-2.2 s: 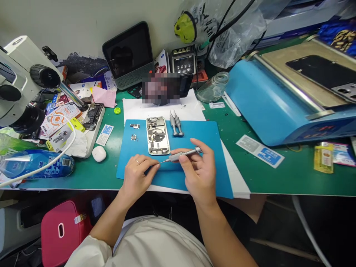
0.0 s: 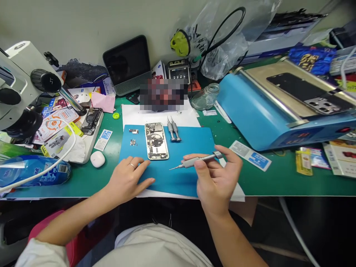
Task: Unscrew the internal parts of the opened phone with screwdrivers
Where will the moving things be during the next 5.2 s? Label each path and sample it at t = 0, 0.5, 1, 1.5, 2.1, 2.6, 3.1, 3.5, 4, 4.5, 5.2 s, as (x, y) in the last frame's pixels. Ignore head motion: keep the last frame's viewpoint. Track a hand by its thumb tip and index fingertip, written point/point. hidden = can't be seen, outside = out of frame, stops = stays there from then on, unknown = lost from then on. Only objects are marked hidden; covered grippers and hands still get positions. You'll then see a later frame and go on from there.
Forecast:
silver precision screwdriver: (194, 162) (175, 139) (163, 145) (158, 146) (157, 146) (157, 145) (155, 148) (152, 148) stops
left hand: (155, 180)/(151, 163) (153, 187)/(152, 160) stops
right hand: (194, 159)/(212, 147) (171, 146)/(179, 128) (162, 150)/(166, 136) (158, 151)/(161, 136) (156, 152)/(158, 137) (156, 151)/(158, 136) (154, 155)/(155, 141) (157, 153)/(152, 143) stops

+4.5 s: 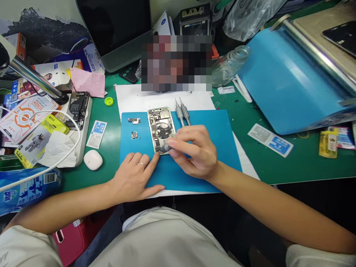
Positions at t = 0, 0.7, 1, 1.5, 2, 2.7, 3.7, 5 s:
silver precision screwdriver: (166, 148) (164, 148) (165, 147) (166, 147) (178, 139) (195, 129) (199, 113) (193, 112)
right hand: (171, 150)/(166, 143) (170, 150)/(165, 144) (170, 152)/(164, 145) (172, 153)/(164, 145) (168, 153)/(163, 147) (193, 134)/(204, 115) (202, 124)/(194, 123) unknown

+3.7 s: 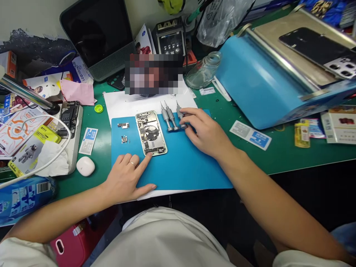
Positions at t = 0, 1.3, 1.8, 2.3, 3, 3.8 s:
silver precision screwdriver: (181, 116) (171, 117) stops
dark grey precision screwdriver: (166, 116) (166, 116) (166, 116) (166, 116) (166, 116) (211, 148)

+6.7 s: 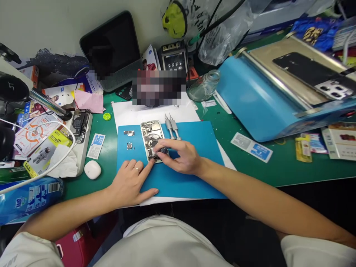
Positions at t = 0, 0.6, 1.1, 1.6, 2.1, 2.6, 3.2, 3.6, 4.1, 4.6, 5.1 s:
dark grey precision screwdriver: (161, 151) (170, 139) (168, 140) (165, 144) (163, 146) (163, 147) (162, 151) (160, 152) (162, 153) (160, 151) (160, 149)
left hand: (159, 191)/(154, 160) (168, 200)/(154, 160) (164, 192)/(155, 160) (163, 187)/(156, 160) stops
right hand: (160, 153)/(159, 141) (164, 147)/(170, 123) (164, 146)/(168, 125) (160, 152)/(161, 133) (160, 150)/(160, 135) (160, 151)/(160, 137) (159, 154)/(158, 143) (158, 156)/(156, 145) (158, 156)/(154, 147) (161, 154)/(157, 144) (161, 153)/(158, 141)

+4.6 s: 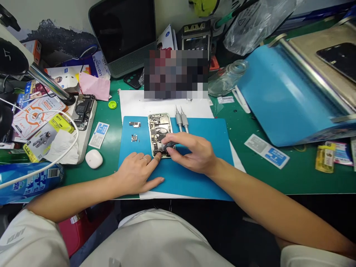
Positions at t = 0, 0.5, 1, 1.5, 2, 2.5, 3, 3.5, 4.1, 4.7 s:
dark grey precision screwdriver: (168, 145) (168, 143) (169, 137) (183, 126) (181, 129) (190, 124) (177, 137) (172, 144) (170, 144) (169, 146)
left hand: (164, 180)/(160, 156) (164, 180)/(160, 155) (164, 180)/(160, 155) (166, 180)/(161, 154) (170, 181)/(164, 153) (169, 177)/(160, 156) (166, 174)/(152, 175) (164, 176)/(160, 155) stops
right hand: (167, 149)/(167, 137) (168, 147)/(169, 134) (169, 142)/(168, 126) (178, 128)/(183, 109) (178, 131)/(183, 112) (184, 129)/(199, 104) (171, 144)/(178, 126) (169, 147)/(172, 134) (168, 147)/(171, 137) (166, 151)/(168, 143)

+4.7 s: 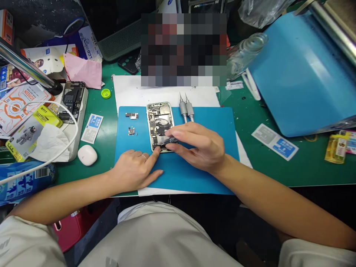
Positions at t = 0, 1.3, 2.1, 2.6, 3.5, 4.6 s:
dark grey precision screwdriver: (170, 140) (170, 143) (171, 141) (171, 140) (178, 128) (172, 127)
right hand: (166, 145)/(170, 136) (165, 148)/(165, 140) (167, 145)/(169, 133) (168, 141)/(171, 131) (173, 135)/(183, 112) (167, 133)/(173, 108)

